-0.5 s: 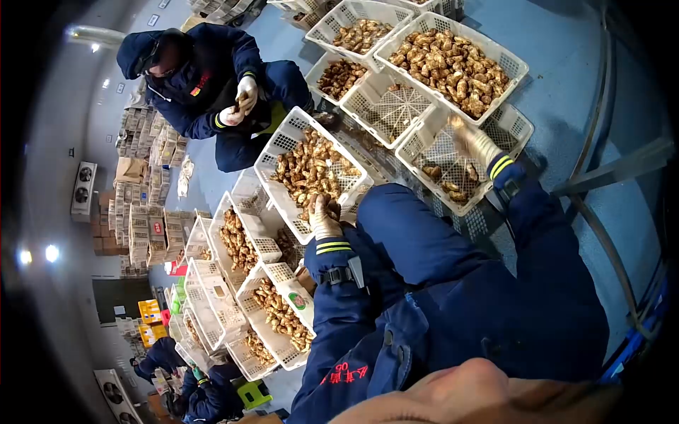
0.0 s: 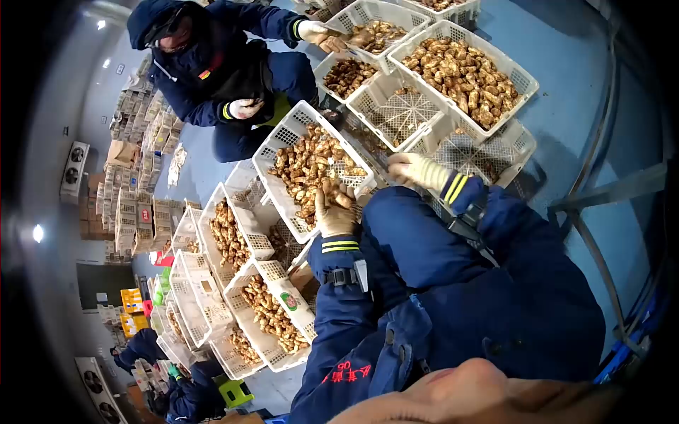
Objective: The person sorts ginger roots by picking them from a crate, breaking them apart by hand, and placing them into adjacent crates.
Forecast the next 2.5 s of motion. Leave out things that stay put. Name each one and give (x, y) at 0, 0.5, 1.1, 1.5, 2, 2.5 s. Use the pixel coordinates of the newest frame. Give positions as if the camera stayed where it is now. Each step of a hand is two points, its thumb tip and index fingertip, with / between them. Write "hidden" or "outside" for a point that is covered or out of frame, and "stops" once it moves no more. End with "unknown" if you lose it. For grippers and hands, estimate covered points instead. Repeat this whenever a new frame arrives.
brown ginger root piece: (343, 198) (331, 187) (338, 172) (354, 118) hidden hidden
small brown ginger root piece: (330, 191) (313, 196) (309, 198) (275, 225) (281, 209) hidden
left hand: (317, 190)/(327, 183) (301, 198)/(314, 184) (294, 203)/(307, 194) (268, 229)/(274, 222) (270, 212)/(276, 209) (286, 203)/(290, 201)
right hand: (389, 171)/(384, 164) (345, 194)/(340, 177) (346, 174)/(343, 178) (347, 102)/(347, 104) (344, 174)/(351, 172) (314, 183)/(319, 173)

